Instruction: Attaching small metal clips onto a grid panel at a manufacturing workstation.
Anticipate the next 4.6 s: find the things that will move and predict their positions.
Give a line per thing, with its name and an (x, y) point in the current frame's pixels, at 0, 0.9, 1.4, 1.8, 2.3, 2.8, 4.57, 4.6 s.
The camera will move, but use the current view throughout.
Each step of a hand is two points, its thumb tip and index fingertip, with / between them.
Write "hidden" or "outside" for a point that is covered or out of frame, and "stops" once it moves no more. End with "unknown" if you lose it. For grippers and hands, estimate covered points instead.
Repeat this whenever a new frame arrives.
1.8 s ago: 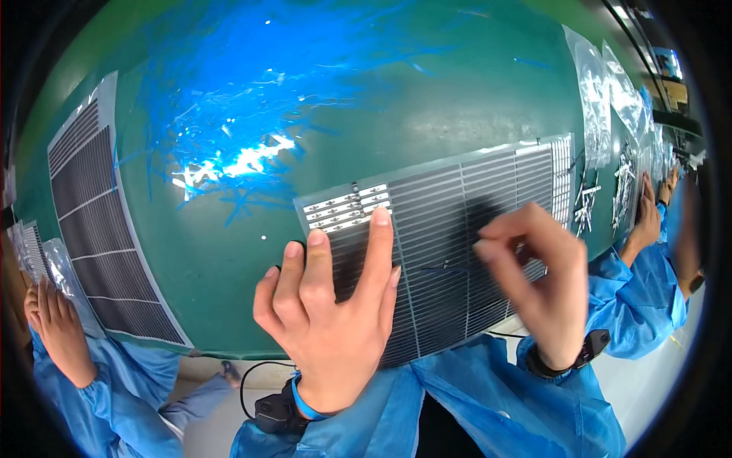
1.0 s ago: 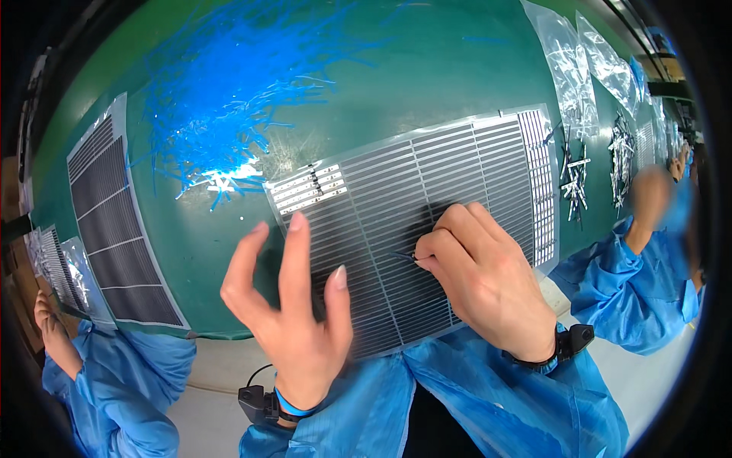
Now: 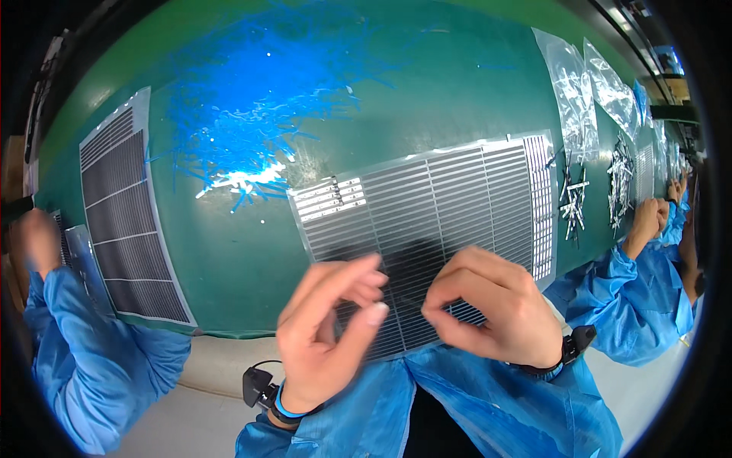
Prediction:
left hand: (381, 310)/(371, 256) (408, 314)/(400, 307) (383, 278)/(385, 274) (452, 338)/(439, 325) (506, 335)/(490, 330) (513, 329)/(504, 322) (473, 347)/(474, 343) (470, 346)/(470, 342)
right hand: (435, 317)/(440, 302) (556, 181)/(524, 185) (521, 301)/(511, 290) (460, 354)/(458, 347) (419, 300)/(413, 292) (418, 304)/(412, 300) (439, 308)/(440, 294) (436, 312)/(437, 298)

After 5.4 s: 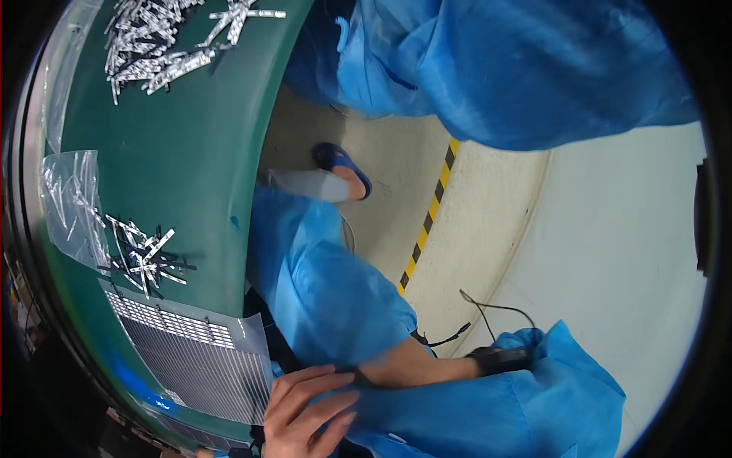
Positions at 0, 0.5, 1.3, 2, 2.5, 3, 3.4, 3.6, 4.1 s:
left hand: (349, 409)/(351, 392) (349, 408)/(352, 383) (348, 410)/(348, 386) (357, 449)/(355, 424) (359, 419)/(364, 401) (398, 428)/(406, 413) (411, 310)/(415, 297) (420, 282)/(421, 269) (434, 280)/(432, 259)
right hand: (353, 365)/(355, 349) (330, 316)/(330, 299) (342, 347)/(336, 336) (357, 285)/(356, 281) (428, 377)/(424, 362) (408, 307)/(410, 298) (440, 345)/(435, 335) (416, 351)/(410, 334) (276, 351)/(272, 335)

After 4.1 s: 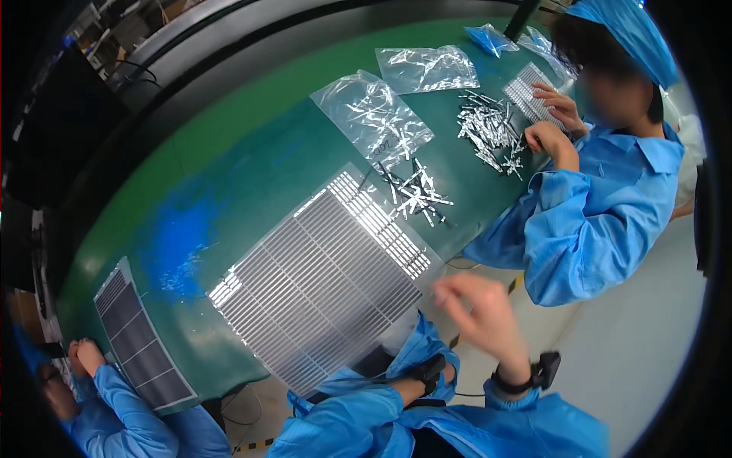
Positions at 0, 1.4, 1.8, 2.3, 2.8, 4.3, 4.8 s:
thin white and black LED strip: hidden hidden (454, 208) (360, 319) (343, 324) (283, 305) (220, 288)
left hand: (461, 368)/(466, 355) (304, 366)/(320, 358) (395, 389)/(398, 377) (366, 335)/(362, 321) (348, 340)/(345, 329) (233, 330)/(218, 309) (267, 343)/(247, 316)
right hand: (443, 297)/(441, 290) (469, 224)/(474, 215) (466, 222)/(467, 221) (387, 318)/(385, 308) (370, 322)/(361, 320) (329, 292)/(331, 292) (256, 281)/(262, 286)

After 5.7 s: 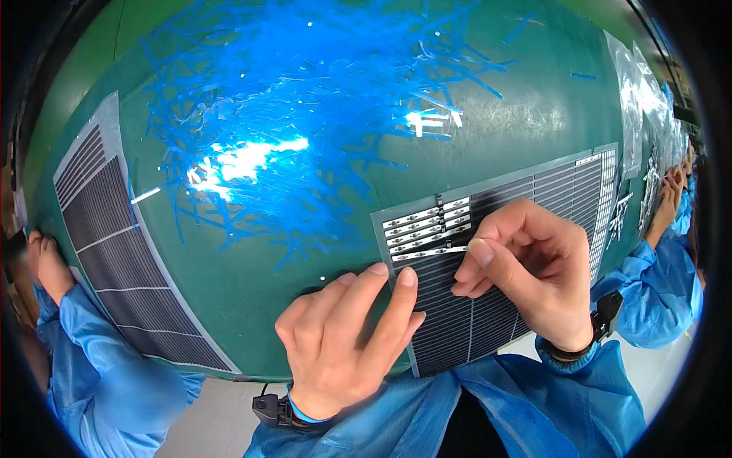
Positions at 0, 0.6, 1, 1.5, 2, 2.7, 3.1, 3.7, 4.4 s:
thin white and black LED strip: hidden hidden hidden hidden hidden (638, 194) (575, 280) (513, 327) (544, 381)
thin black-backed LED strip: hidden hidden hidden hidden hidden (625, 192) (568, 266) (533, 249) (533, 249)
right hand: (479, 248)/(473, 249) (478, 251)/(477, 255) (477, 244)/(475, 249) (470, 239)/(470, 241) (613, 208)/(617, 208) (639, 207)/(634, 205) (584, 285)/(580, 273) (598, 317)/(583, 314) (495, 362)/(491, 346)

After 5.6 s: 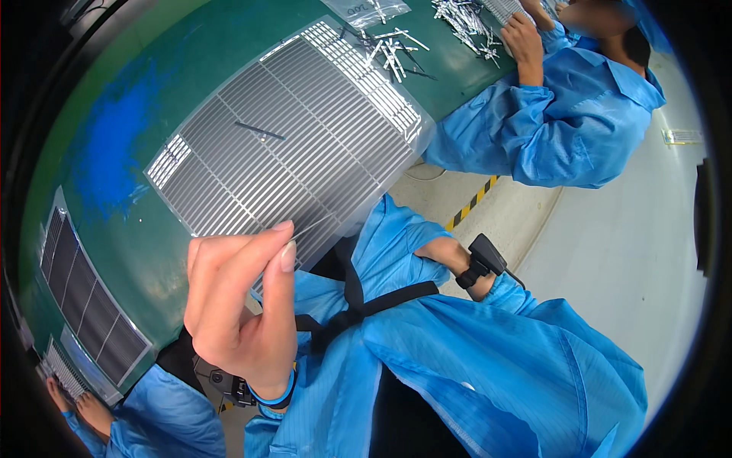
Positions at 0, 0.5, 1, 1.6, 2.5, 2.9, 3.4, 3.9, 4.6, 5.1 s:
thin white and black LED strip: (307, 230) (326, 220) (315, 207) (364, 182) (416, 164) (410, 147) (377, 151) (386, 151) (415, 222) (428, 258)
left hand: (284, 246)/(277, 225) (301, 238)/(300, 216) (311, 215)/(300, 199) (373, 197)/(348, 177) (420, 170)/(414, 157) (413, 152)/(406, 140) (378, 159)/(372, 146) (386, 159)/(383, 147) (413, 240)/(424, 236) (409, 264)/(420, 252)
right hand: (403, 245)/(400, 223) (394, 267)/(391, 247) (366, 256)/(361, 243) (384, 255)/(374, 247) (380, 274)/(376, 278) (378, 280)/(377, 284) (374, 277)/(371, 279) (374, 273)/(370, 273) (445, 260)/(432, 266) (442, 262)/(442, 259)

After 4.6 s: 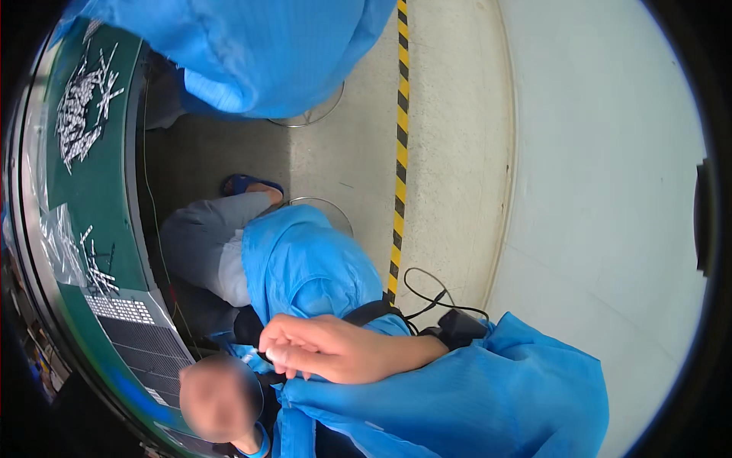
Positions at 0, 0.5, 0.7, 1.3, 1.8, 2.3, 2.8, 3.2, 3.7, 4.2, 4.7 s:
thin white and black LED strip: (204, 378) (260, 368) (258, 370) (253, 385) (247, 407) (204, 415) (151, 377) (151, 345) (157, 383) (170, 387) (170, 387)
left hand: (226, 377)/(224, 375) (260, 371)/(250, 368) (258, 372)/(249, 369) (258, 386)/(252, 382) (246, 412)/(241, 410) (213, 420)/(204, 419) (169, 416)/(166, 413) (191, 407)/(178, 405) (206, 395)/(186, 393) stops
right hand: (276, 358)/(281, 358) (269, 370)/(273, 359) (264, 369)/(270, 359) (263, 379)/(260, 378) (242, 409)/(243, 405) (206, 412)/(194, 408) (138, 375)/(139, 371) (137, 340)/(140, 337) (144, 376)/(147, 375) (158, 383)/(162, 380) (155, 381)/(160, 379)

